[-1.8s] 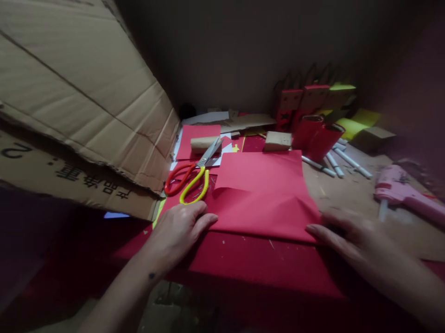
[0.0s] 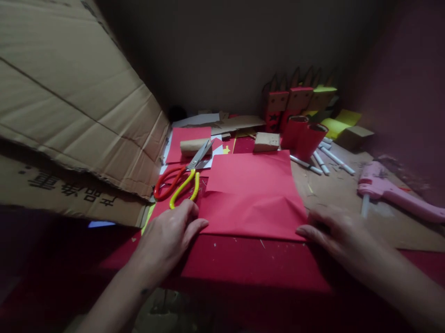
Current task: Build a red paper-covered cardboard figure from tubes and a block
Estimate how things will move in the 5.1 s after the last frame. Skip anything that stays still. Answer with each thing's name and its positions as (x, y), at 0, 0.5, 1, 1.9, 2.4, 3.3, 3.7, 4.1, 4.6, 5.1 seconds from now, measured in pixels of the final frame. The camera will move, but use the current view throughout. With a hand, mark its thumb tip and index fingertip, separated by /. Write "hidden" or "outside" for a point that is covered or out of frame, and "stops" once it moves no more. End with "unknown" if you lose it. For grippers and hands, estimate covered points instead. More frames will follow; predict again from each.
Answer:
large red paper sheet: (251, 197) (252, 195) (251, 193) (249, 195) (252, 195) (252, 195) (253, 194) (256, 194) (253, 208) (266, 219)
left hand: (204, 218)/(194, 221) (216, 233)/(240, 219) (216, 230)/(232, 221) (271, 273)/(273, 244) (248, 294)/(233, 245) (252, 284)/(231, 237) (233, 277)/(216, 234) (210, 248)/(202, 220) (199, 239)/(197, 216) (199, 237)/(195, 214)
right hand: (299, 222)/(311, 235) (294, 234)/(262, 220) (244, 271)/(232, 233) (299, 279)/(292, 237) (297, 279)/(291, 238) (297, 280)/(285, 244) (313, 284)/(308, 245) (323, 237)/(310, 207) (305, 195)/(307, 190) (292, 221)/(285, 206)

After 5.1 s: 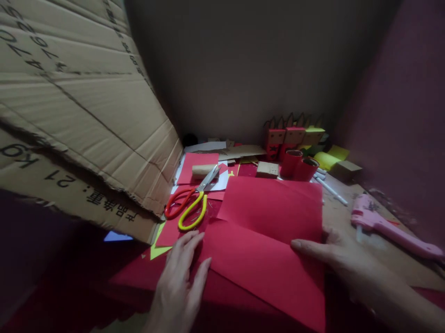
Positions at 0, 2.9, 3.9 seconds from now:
large red paper sheet: (268, 242) (286, 261) (254, 173)
left hand: (206, 257)/(204, 234) (237, 225)/(240, 214) (214, 161)/(215, 165)
right hand: (290, 245)/(284, 231) (353, 283)/(326, 246) (287, 210)/(279, 186)

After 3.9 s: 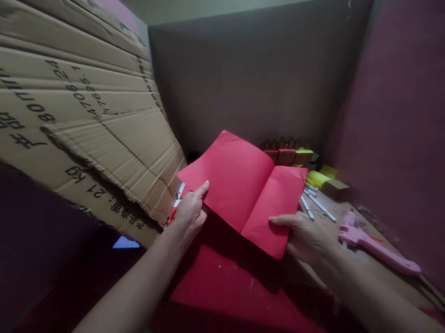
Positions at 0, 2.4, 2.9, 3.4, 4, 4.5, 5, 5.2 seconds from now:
large red paper sheet: (247, 190) (250, 199) (247, 202) stops
scissors with red and yellow handles: (175, 209) hidden hidden (222, 259) (221, 259) (221, 258) (221, 254) (221, 254)
right hand: (271, 222)/(266, 201) (267, 215)/(261, 200) (265, 217)/(259, 202) (264, 220)/(260, 203) (263, 224)/(263, 209) (261, 224)/(258, 205) (260, 224)/(259, 209) (261, 225)/(261, 210)

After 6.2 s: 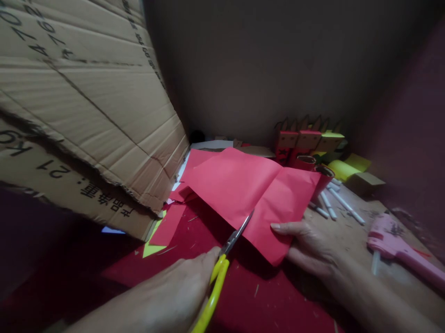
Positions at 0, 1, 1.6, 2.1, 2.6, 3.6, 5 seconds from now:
scissors with red and yellow handles: (223, 256) (228, 246) (230, 243) (234, 239) (234, 240) (234, 232) (238, 227)
left hand: (225, 251)/(235, 284) (233, 243)/(221, 280) (233, 269)/(230, 270) (242, 264)/(238, 269) (243, 253)/(241, 273) (236, 258)/(226, 270) (242, 238)/(232, 265)
right hand: (272, 227)/(269, 204) (271, 231)/(263, 204) (272, 232)/(262, 205) (271, 234)/(262, 210) (271, 235)/(259, 208) (271, 240)/(260, 212) (271, 246)/(255, 221)

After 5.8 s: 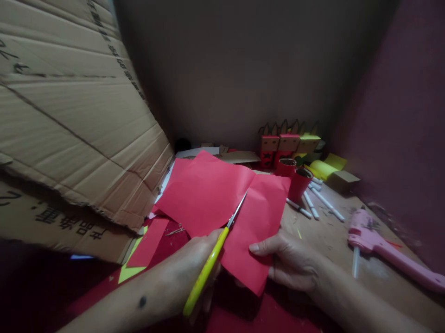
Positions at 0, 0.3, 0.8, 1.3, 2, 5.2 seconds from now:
large red paper sheet: (227, 207) (227, 207) (226, 208) (227, 208) (225, 208) (331, 208)
scissors with red and yellow handles: (225, 232) (225, 232) (225, 229) (225, 229) (224, 229) (216, 291)
left hand: (234, 262)/(226, 279) (231, 249)/(233, 271) (227, 245)/(230, 272) unknown
right hand: (253, 257)/(239, 232) (253, 258)/(238, 232) (253, 258)/(236, 235) (253, 257)/(232, 236) (257, 231)/(249, 219) (315, 223)/(327, 225)

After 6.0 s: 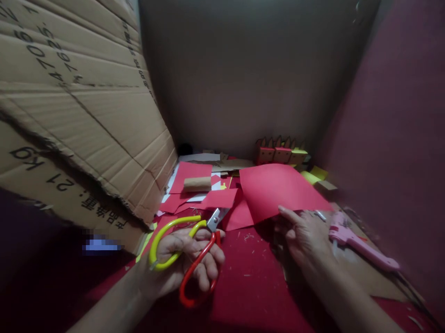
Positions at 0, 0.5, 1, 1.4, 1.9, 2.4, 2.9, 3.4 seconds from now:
scissors with red and yellow handles: (202, 234) (199, 232) (211, 265) (223, 253) (224, 246) (231, 238) stops
left hand: (200, 253)/(220, 241) (207, 244)/(216, 251) (208, 301)/(221, 291) (230, 287)/(231, 287) (231, 259)/(230, 275) (232, 259)/(227, 266) (226, 246)/(228, 259) (226, 248)/(228, 265)
right hand: (276, 209)/(283, 211) (256, 208)/(259, 210) (257, 198)/(261, 197) (257, 198)/(258, 197) (256, 199)/(259, 200) (254, 204)/(257, 204) (254, 205)/(256, 207) (250, 208)/(250, 207)

